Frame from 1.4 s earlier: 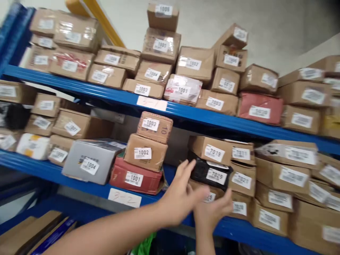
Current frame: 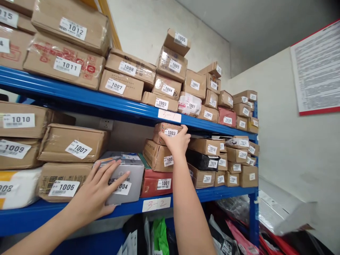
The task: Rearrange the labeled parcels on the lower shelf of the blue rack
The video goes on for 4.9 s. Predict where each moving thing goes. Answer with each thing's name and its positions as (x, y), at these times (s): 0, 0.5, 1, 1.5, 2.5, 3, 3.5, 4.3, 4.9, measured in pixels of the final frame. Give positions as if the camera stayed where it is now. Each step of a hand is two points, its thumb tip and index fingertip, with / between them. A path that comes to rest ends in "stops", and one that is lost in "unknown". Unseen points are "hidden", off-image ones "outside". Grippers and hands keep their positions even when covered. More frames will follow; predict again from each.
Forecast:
small cardboard box with striped edges labeled 1003: (170, 134) (166, 133) (169, 135) (175, 137) (182, 138) stops
cardboard box labeled 1002: (160, 157) (160, 157) (165, 157) (172, 159) (181, 160) stops
red box labeled 1001: (158, 183) (158, 183) (156, 184) (164, 184) (179, 183) stops
gray box labeled 1004: (122, 180) (122, 181) (123, 179) (135, 178) (132, 183) stops
taped cardboard box labeled 1007: (74, 144) (74, 144) (74, 144) (74, 144) (78, 146) (117, 141) (151, 149) (143, 147) (142, 149)
printed cardboard box labeled 1006: (64, 183) (64, 183) (64, 183) (64, 183) (64, 183) (64, 183) (64, 183) (64, 183) (70, 173)
white and yellow parcel labeled 1008: (16, 188) (16, 188) (16, 188) (16, 188) (16, 188) (16, 188) (16, 188) (16, 188) outside
small cardboard box labeled 1010: (22, 120) (22, 120) (22, 120) (22, 120) (22, 120) (22, 120) (22, 120) (36, 123) (21, 122)
left hand: (121, 205)/(130, 174) (117, 206)/(129, 175) (115, 197)/(133, 171) (124, 194)/(142, 174) (36, 154)/(77, 130) (88, 149)/(113, 123) (134, 165)/(145, 136) (43, 137)/(49, 110) (28, 193)/(24, 171)
right hand: (160, 134)/(182, 126) (157, 132)/(180, 125) (150, 177)/(182, 166) (178, 168)/(191, 166) (79, 153)/(110, 141) (127, 132)/(140, 130) (149, 147)/(172, 143) (140, 145)/(152, 136) (50, 183)/(86, 158)

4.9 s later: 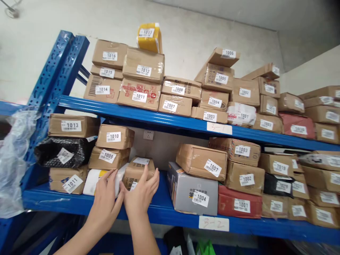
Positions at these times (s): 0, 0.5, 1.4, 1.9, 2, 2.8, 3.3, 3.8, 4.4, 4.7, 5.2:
printed cardboard box labeled 1006: (138, 177) (149, 180) (159, 194) stops
white and yellow parcel labeled 1008: (101, 182) (108, 180) (128, 182) (129, 187) (129, 187) (129, 187) (129, 187) (130, 183) stops
small cardboard box labeled 1009: (109, 158) (108, 158) (128, 161) (131, 158) (130, 158) (165, 137) (174, 140) stops
small cardboard box labeled 1010: (115, 137) (115, 137) (133, 140) (148, 137) (156, 143) (163, 163) (164, 164) (167, 165) stops
black bubble mailer labeled 1012: (65, 152) (65, 152) (65, 152) (65, 152) (65, 152) (65, 152) (65, 152) (65, 152) (74, 153) (72, 152) (80, 148)
flat cardboard box labeled 1013: (73, 125) (73, 125) (73, 125) (73, 125) (73, 125) (73, 125) (73, 125) (73, 125) (73, 125) (73, 125) (81, 123)
left hand: (121, 189)/(117, 172) (119, 184)/(89, 171) (139, 187)/(110, 172) (142, 163)/(120, 144) (140, 164)/(126, 147) (165, 141)/(154, 131) (165, 145)/(154, 137) (127, 173)/(125, 166) (60, 151)/(44, 147) (57, 147)/(49, 134) (72, 140)/(76, 122)
right hand: (125, 183)/(147, 166) (143, 181)/(155, 171) (137, 163)/(139, 131) (153, 152)/(156, 129) (162, 160)/(163, 136) (171, 186)/(175, 149) (163, 166)/(180, 152) (138, 198)/(145, 185) (112, 205)/(113, 189) (81, 177)/(98, 152) (91, 144)/(96, 140)

